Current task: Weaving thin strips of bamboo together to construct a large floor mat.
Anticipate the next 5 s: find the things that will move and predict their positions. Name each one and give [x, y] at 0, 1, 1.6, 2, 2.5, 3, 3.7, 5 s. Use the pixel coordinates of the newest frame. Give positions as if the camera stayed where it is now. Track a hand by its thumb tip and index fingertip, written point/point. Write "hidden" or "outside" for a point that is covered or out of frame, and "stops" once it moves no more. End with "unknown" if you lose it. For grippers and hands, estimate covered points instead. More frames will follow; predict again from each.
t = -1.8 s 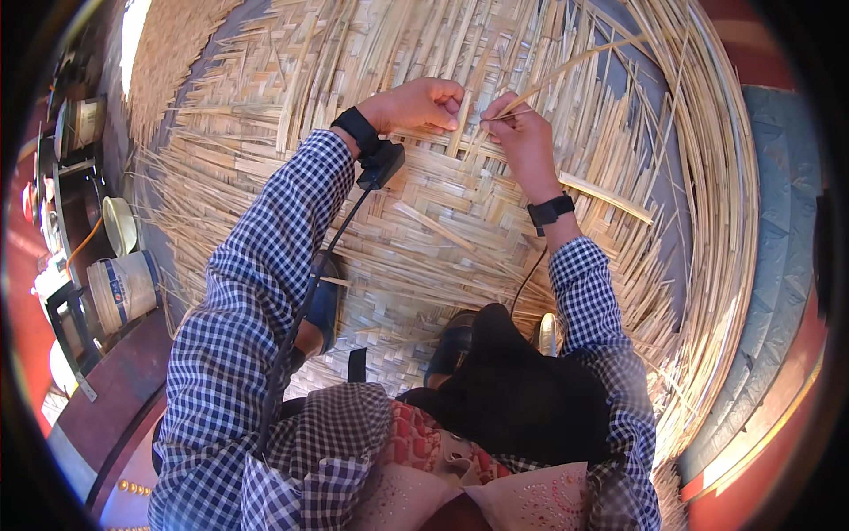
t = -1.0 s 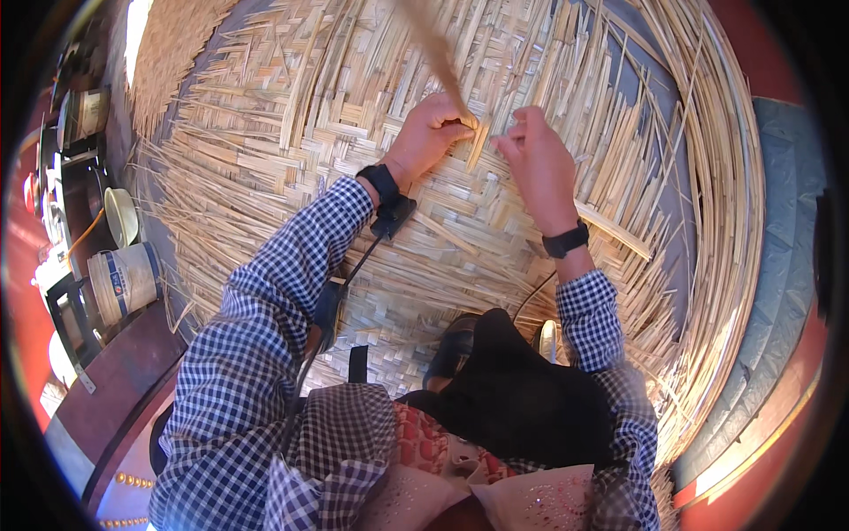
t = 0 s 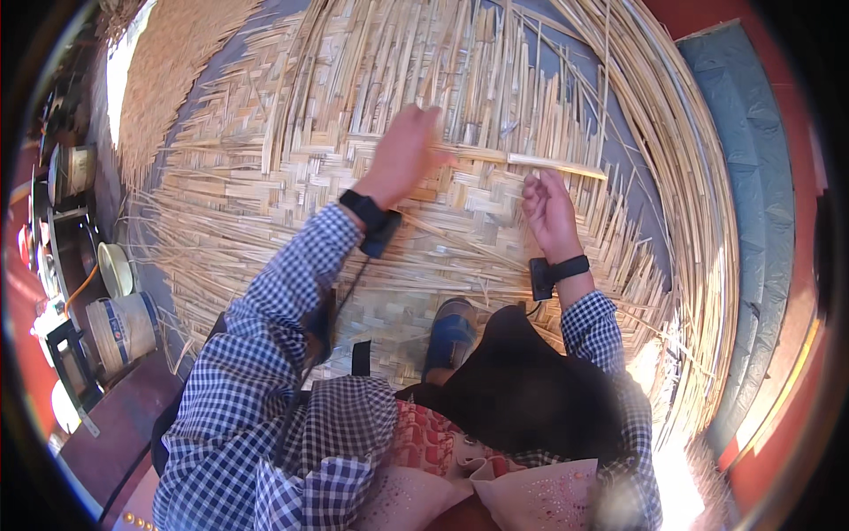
wide pale bamboo strip: [517, 159] [469, 137] [461, 151] [457, 159] [462, 154] [529, 176] stops
left hand: [438, 154]/[429, 123] [459, 115]/[456, 119] [447, 129]/[437, 117] [398, 164]/[372, 130] [410, 181]/[384, 134] [464, 186]/[450, 139] [519, 124]/[521, 137] [506, 134]/[503, 150]
right hand: [534, 178]/[528, 169] [476, 104]/[483, 94] [451, 127]/[451, 115] [497, 154]/[509, 147] [494, 150]/[507, 150] [560, 172]/[570, 172] [558, 136]/[552, 132] [525, 175]/[526, 161]

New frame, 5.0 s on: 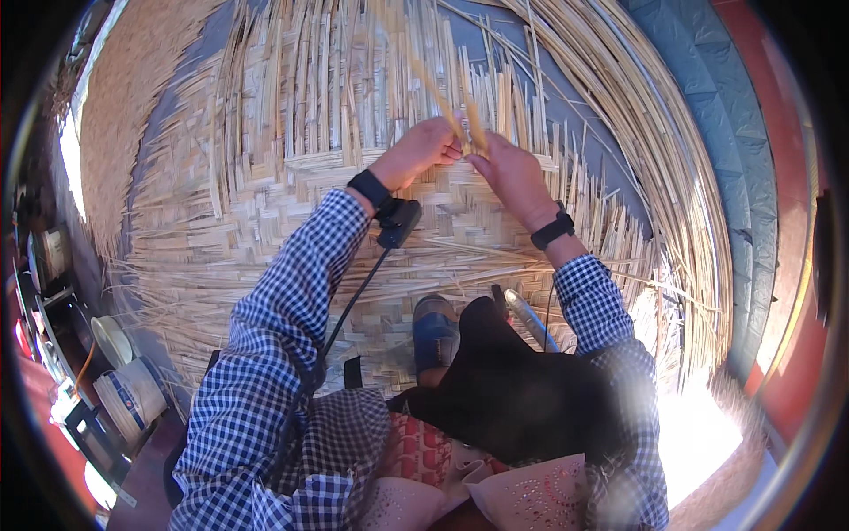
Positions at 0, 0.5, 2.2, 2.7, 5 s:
long bamboo strip: hidden hidden hidden [279, 279] [279, 232]
left hand: [452, 120]/[454, 136] [426, 182]/[442, 151] [426, 355]/[435, 345] [450, 335]/[460, 324] [373, 215]/[374, 203]
right hand: [481, 157]/[479, 142] [542, 168]/[545, 162] [489, 197]/[488, 181] [399, 261]/[400, 258] [559, 196]/[560, 189]

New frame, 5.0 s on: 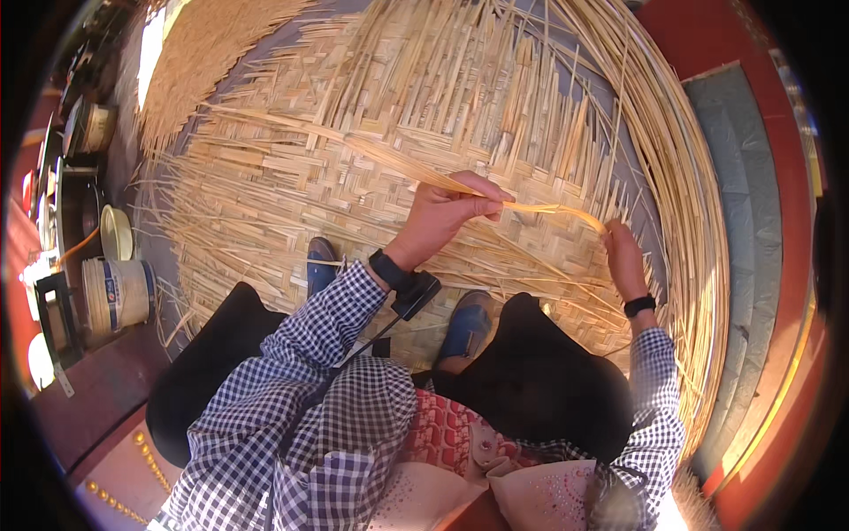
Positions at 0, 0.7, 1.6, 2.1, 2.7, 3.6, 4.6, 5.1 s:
long bamboo strip: [418, 170] [586, 94] [501, 62] [410, 106] [419, 91] [419, 91] [405, 112] [419, 126]
left hand: [487, 193]/[490, 184] [460, 112]/[449, 108] [459, 126]/[465, 99] [345, 119]/[333, 105] [496, 102]/[482, 122] [491, 105]/[479, 128] [422, 121]/[411, 117] [509, 148]/[516, 142]
right hand: [606, 240]/[607, 235] [539, 158]/[527, 154] [474, 140]/[466, 131] [529, 162]/[525, 151] [516, 135]/[519, 143] [491, 131]/[499, 125] [551, 177]/[557, 170] [594, 162]/[584, 162]

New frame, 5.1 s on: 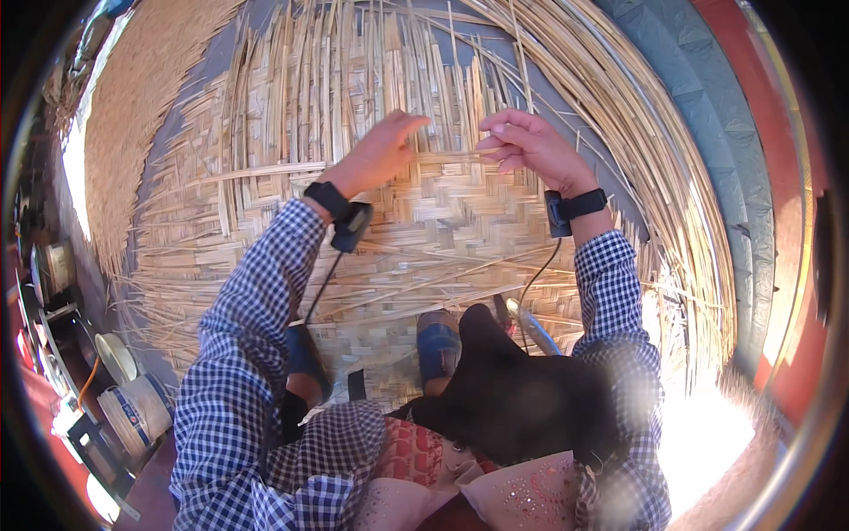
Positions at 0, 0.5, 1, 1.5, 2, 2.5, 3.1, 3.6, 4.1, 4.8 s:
short thin bamboo strip: [458, 154] [469, 163] [468, 151] [479, 156] hidden hidden hidden hidden hidden hidden
left hand: [410, 150]/[416, 139] [434, 169]/[431, 164] [432, 150]/[435, 147] [375, 192]/[386, 157] [498, 179]/[495, 170] [481, 147]/[484, 135] [412, 442]/[482, 410] outside [163, 224]/[172, 205] [248, 161]/[254, 156]
right hand: [507, 128]/[498, 131] [463, 131]/[462, 121] [498, 141]/[494, 134] [520, 157]/[519, 159] [542, 125]/[545, 135] [530, 121]/[517, 121] [517, 126]/[531, 117] [456, 196]/[471, 150] [636, 261]/[635, 225] [281, 175]/[269, 155]

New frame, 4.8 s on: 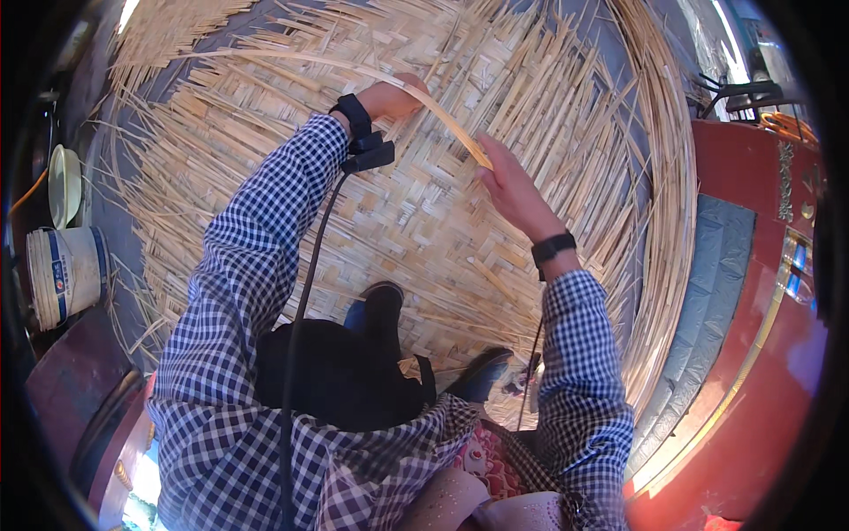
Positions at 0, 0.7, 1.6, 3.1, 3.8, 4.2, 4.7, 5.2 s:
long bamboo strip: [378, 74] [575, 214] [548, 97] [499, 182] hidden hidden hidden hidden
left hand: [421, 109]/[425, 107] [412, 131]/[404, 121] [464, 85]/[480, 114] [419, 181]/[443, 161] [413, 183]/[436, 156] [379, 97]/[392, 86] [375, 118]/[372, 117] [379, 115]/[377, 107]
right hand: [480, 170]/[479, 141] [529, 193]/[520, 194] [505, 151]/[506, 143] [539, 234]/[545, 214] [529, 194]/[533, 193] [536, 191]/[541, 191] [530, 195]/[534, 193] [538, 236]/[543, 232]

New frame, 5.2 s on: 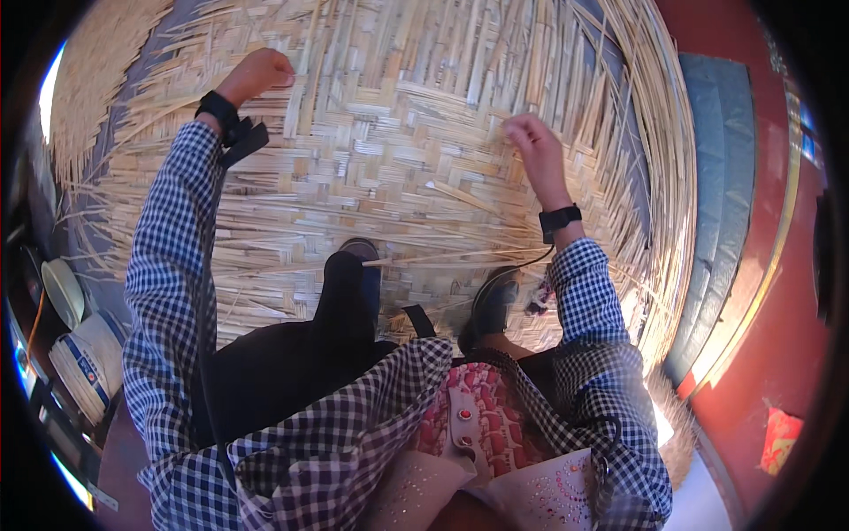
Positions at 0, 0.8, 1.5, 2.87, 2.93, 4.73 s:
long bamboo strip: hidden [376, 152] [365, 149] [422, 30] [411, 33] hidden
left hand: [286, 82]/[283, 75] [292, 128]/[296, 117] [318, 137]/[319, 131] [362, 143]/[318, 102] [365, 147]/[321, 103] [273, 192]/[276, 162]
right hand: [502, 135]/[507, 129] [435, 178]/[437, 169] [423, 165]/[424, 156] [471, 147]/[469, 158] [474, 146]/[473, 158] unknown

